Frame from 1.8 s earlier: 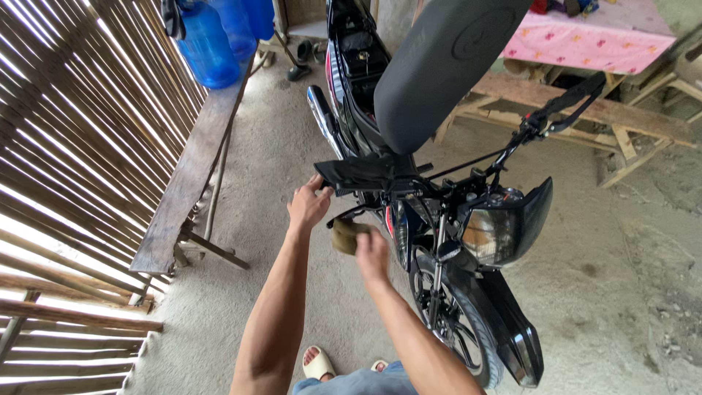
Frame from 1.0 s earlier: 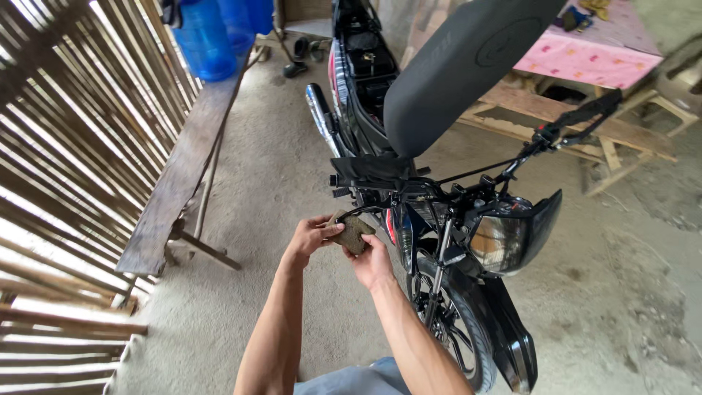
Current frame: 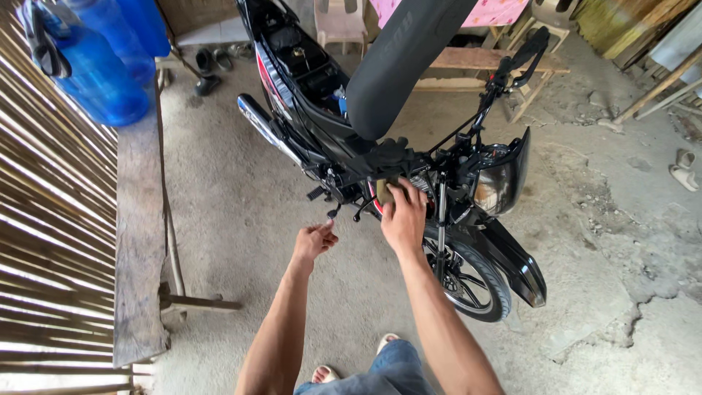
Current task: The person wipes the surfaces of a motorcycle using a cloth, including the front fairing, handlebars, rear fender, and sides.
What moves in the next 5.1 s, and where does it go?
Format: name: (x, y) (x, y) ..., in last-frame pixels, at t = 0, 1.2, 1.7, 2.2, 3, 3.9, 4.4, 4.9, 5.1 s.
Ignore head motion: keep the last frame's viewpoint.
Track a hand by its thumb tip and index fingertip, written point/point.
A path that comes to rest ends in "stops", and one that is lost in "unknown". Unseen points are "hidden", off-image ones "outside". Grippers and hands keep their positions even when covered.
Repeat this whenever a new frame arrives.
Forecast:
olive-brown wiping cloth: (385, 192) (307, 198) (327, 191) (333, 184) (334, 183) (327, 178) (339, 203) (393, 211) (441, 171)
left hand: (330, 222)/(333, 235) (306, 217)/(300, 205) (327, 205)/(324, 184) (329, 184)/(326, 181) (326, 179)/(326, 181) (328, 185)/(321, 176) (337, 213)/(338, 204) (383, 211)/(387, 204) (377, 171)/(375, 165)
right hand: (388, 203)/(390, 190) (323, 194)/(318, 197) (345, 184)/(342, 174) (349, 177)/(345, 173) (347, 176)/(347, 175) (348, 172)/(345, 168) (355, 186)/(353, 185) (396, 214)/(391, 200) (434, 181)/(450, 169)

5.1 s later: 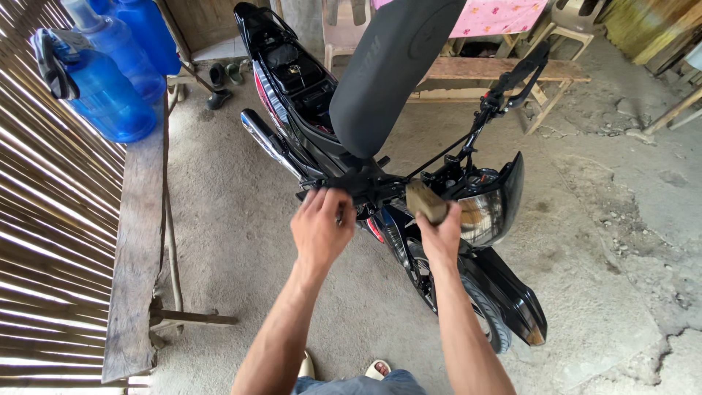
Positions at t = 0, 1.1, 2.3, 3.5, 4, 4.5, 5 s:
olive-brown wiping cloth: (426, 202) (346, 217) (417, 207) (295, 185) (349, 199) (366, 191) (394, 181)
black glove: (353, 182) (361, 180) (356, 112) (315, 242) (303, 225) (305, 220) (309, 215)
left hand: (348, 204)/(345, 199) (343, 195)/(351, 179) (344, 116)/(356, 91) (313, 199)/(333, 201) (308, 193)/(328, 189) (312, 182)/(322, 194) (309, 178)/(319, 189)
right hand: (416, 213)/(435, 200) (361, 222)/(346, 203) (409, 216)/(427, 198) (305, 226)/(287, 201) (356, 219)/(353, 194) (372, 201)/(368, 177) (399, 184)/(418, 168)

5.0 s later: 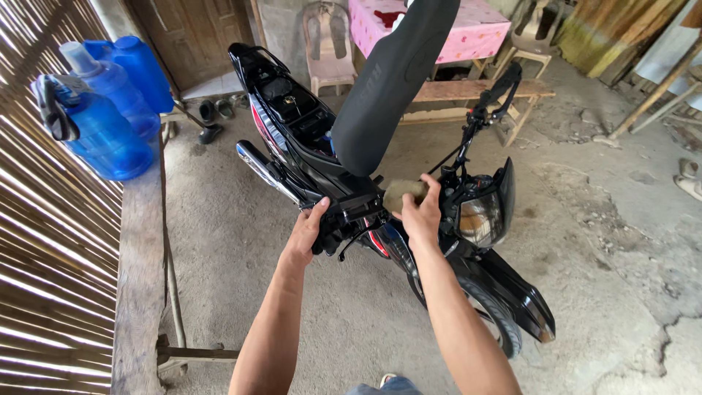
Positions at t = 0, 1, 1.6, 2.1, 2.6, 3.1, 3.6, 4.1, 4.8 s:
olive-brown wiping cloth: (403, 195) (382, 191) (361, 204) (381, 177) (335, 223) (309, 231) (374, 207) (402, 181) (388, 208)
black glove: (326, 235) (352, 238) (342, 239) (345, 244) (312, 260) (304, 257) (322, 231) (314, 220) (315, 229)
left hand: (325, 199)/(332, 210) (356, 205)/(365, 208) (338, 210)/(345, 214) (346, 214)/(357, 216) (312, 234)/(321, 239) (301, 208)/(316, 215) (323, 210)/(330, 202) (315, 207)/(320, 202) (315, 208)/(319, 203)
right hand: (408, 197)/(422, 182) (374, 198)/(382, 189) (371, 196)/(376, 196) (374, 186)/(391, 167) (331, 249)/(330, 234) (329, 242)/(326, 229) (362, 225)/(366, 215) (411, 198)/(410, 181) (414, 209)/(391, 206)

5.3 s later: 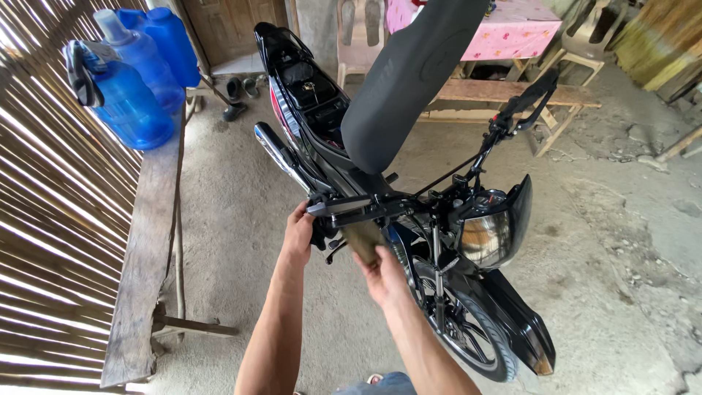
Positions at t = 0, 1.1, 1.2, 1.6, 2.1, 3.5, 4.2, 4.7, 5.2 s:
olive-brown wiping cloth: (363, 240) hidden hidden (391, 214) (354, 223) (374, 273) (366, 267) (393, 212) (354, 169)
black glove: (320, 230) (323, 237) (325, 236) (323, 240) (324, 252) (347, 248) (331, 246) (338, 186) (341, 195)
left hand: (316, 212)/(321, 201) (318, 212)/(322, 213) (318, 216)/(322, 214) (322, 217)/(322, 217) (326, 229)/(325, 228) (343, 232)/(345, 222) (328, 258)/(321, 232) (328, 184)/(324, 169) (340, 190)/(346, 189)
right hand: (378, 249)/(381, 238) (352, 245)/(346, 224) (369, 244)/(361, 228) (377, 240)/(389, 229) (357, 248)/(352, 223) (365, 242)/(362, 232) (355, 239)/(354, 241) (381, 186)/(380, 185) (366, 178)/(370, 153)

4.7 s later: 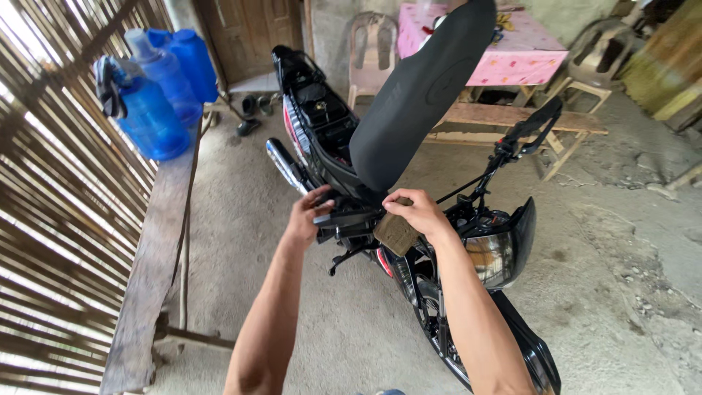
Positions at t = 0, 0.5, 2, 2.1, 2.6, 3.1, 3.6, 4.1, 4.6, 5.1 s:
olive-brown wiping cloth: (396, 233) (358, 189) (358, 259) (346, 269) (409, 254) (458, 241) (512, 196) (543, 128) (568, 111) (550, 103)
black glove: (342, 205) (346, 214) (329, 224) (319, 225) (329, 216) stops
left hand: (332, 204)/(329, 188) (344, 209)/(350, 209) (315, 222)/(321, 218) (308, 226)/(313, 223) (371, 293)/(384, 294) (462, 290)/(466, 294) (539, 255)/(538, 259) (541, 206)/(541, 207) (538, 162)/(531, 159) (524, 126)/(516, 116)
right hand: (384, 207)/(383, 206) (370, 199)/(374, 175) (333, 223)/(340, 227) (322, 230)/(333, 240) (412, 257)/(420, 240) (472, 271)/(453, 246) (522, 216)/(519, 191) (544, 151)/(539, 126) (576, 121)/(572, 105) (555, 111)/(554, 103)

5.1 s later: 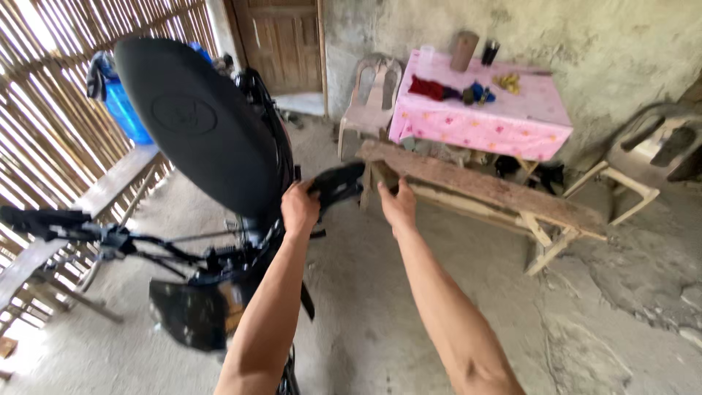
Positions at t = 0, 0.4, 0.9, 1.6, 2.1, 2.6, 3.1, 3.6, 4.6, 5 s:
olive-brown wiping cloth: (385, 177) (353, 150) (369, 168) (356, 149) (303, 183) (308, 179) (335, 177) (303, 179) (348, 144) (358, 163)
black glove: (335, 180) (304, 184) (315, 196) (303, 208) (293, 211) (300, 211) (315, 206) (293, 213) (307, 209) (310, 209)
left hand: (316, 192)/(312, 178) (285, 185)/(275, 187) (307, 180)/(306, 185) (294, 188)/(290, 197) (284, 186)/(295, 189) (308, 197)/(301, 185) (329, 190)/(322, 185) (300, 189)/(291, 187) (326, 183)/(316, 187) (321, 179)/(322, 183)
right hand: (381, 187)/(399, 179) (344, 177)/(345, 154) (366, 188)/(368, 188) (350, 171)/(347, 155) (322, 189)/(308, 195) (324, 186)/(321, 170) (342, 174)/(342, 169) (318, 178)/(313, 171) (351, 136)/(338, 127) (340, 146)/(346, 153)

